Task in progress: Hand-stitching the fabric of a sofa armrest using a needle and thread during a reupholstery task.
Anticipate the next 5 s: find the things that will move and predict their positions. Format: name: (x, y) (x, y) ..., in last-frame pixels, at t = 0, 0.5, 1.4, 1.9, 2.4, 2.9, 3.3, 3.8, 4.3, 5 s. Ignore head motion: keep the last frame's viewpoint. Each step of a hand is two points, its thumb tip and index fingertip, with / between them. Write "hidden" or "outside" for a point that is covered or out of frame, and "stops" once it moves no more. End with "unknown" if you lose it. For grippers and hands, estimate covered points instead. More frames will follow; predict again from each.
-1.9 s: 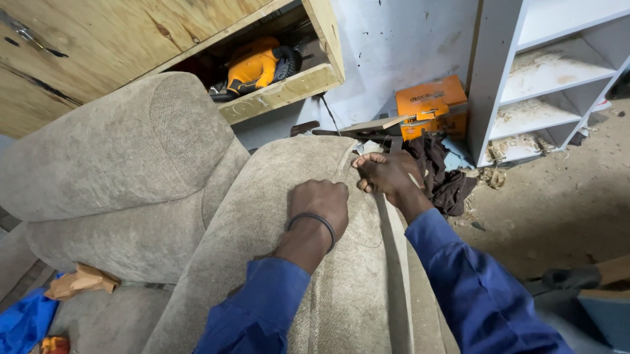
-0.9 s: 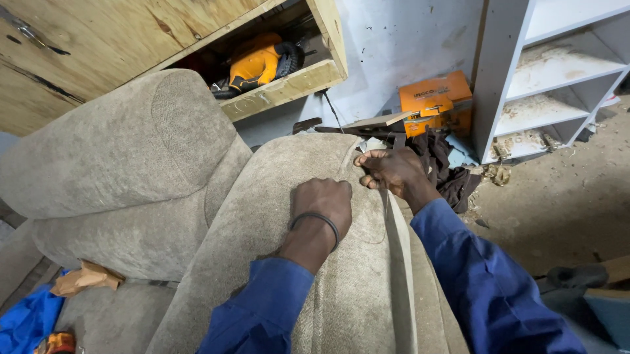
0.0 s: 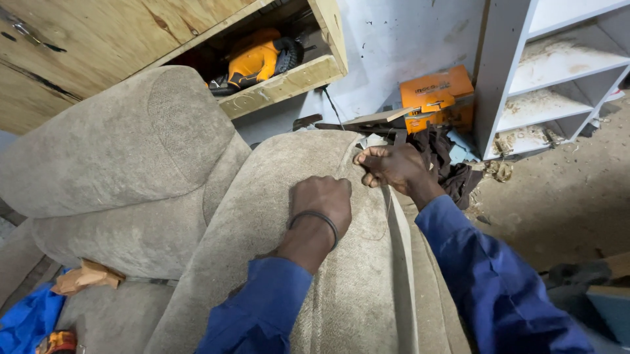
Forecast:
needle with beige thread: (354, 161) (355, 159) (365, 155) (359, 158) (359, 178) (348, 173) (348, 179) (417, 199) (480, 226) (371, 175)
left hand: (336, 196)/(337, 204) (336, 194)/(338, 204) (362, 230)/(381, 207) (380, 237)/(367, 163) (343, 179)/(342, 173) (345, 183)/(344, 166) (343, 180)/(344, 165) (370, 218)/(367, 211) (371, 179)/(351, 194) (355, 213)/(337, 212)
right hand: (358, 159)/(358, 164) (356, 158)/(359, 159) (369, 155)/(369, 154) (361, 155)/(363, 150) (375, 190)/(371, 181) (350, 179)/(349, 164) (351, 180)/(349, 186) (454, 167)/(441, 175) (479, 224)/(491, 230) (392, 171)/(376, 164)

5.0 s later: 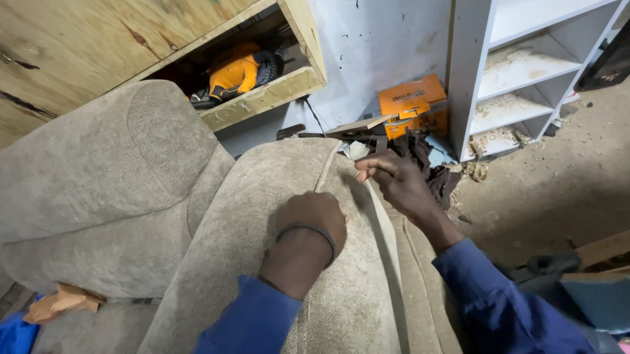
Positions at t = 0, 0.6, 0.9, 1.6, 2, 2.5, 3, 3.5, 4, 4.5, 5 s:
needle with beige thread: (354, 177) (351, 179) (350, 169) (342, 162) (343, 169) (350, 176) (344, 173) (345, 159) (344, 159) (333, 185) (363, 161)
left hand: (341, 214)/(324, 214) (391, 214)/(392, 216) (366, 203)/(369, 207) (387, 256)/(388, 261) (392, 253)/(387, 258) (324, 187)/(324, 178) (329, 199)/(329, 183) (332, 195)/(334, 177) (333, 179)/(332, 178) (328, 182)/(326, 177) (359, 193)/(355, 190)
right hand: (374, 172)/(359, 166) (352, 176)/(353, 172) (355, 165)/(354, 165) (351, 157)/(349, 156) (353, 162)/(349, 165) (345, 162)/(345, 157) (345, 185)/(343, 169) (351, 158)/(356, 165) (347, 159)/(351, 148) (328, 197)/(330, 193) (373, 165)/(371, 164)

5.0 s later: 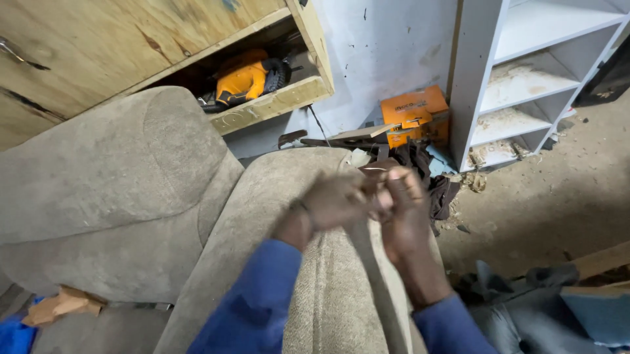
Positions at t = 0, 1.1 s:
needle with beige thread: (380, 171) (408, 197)
left hand: (376, 203)/(370, 199) (306, 244)/(297, 248)
right hand: (389, 175)/(387, 174) (421, 199)/(409, 195)

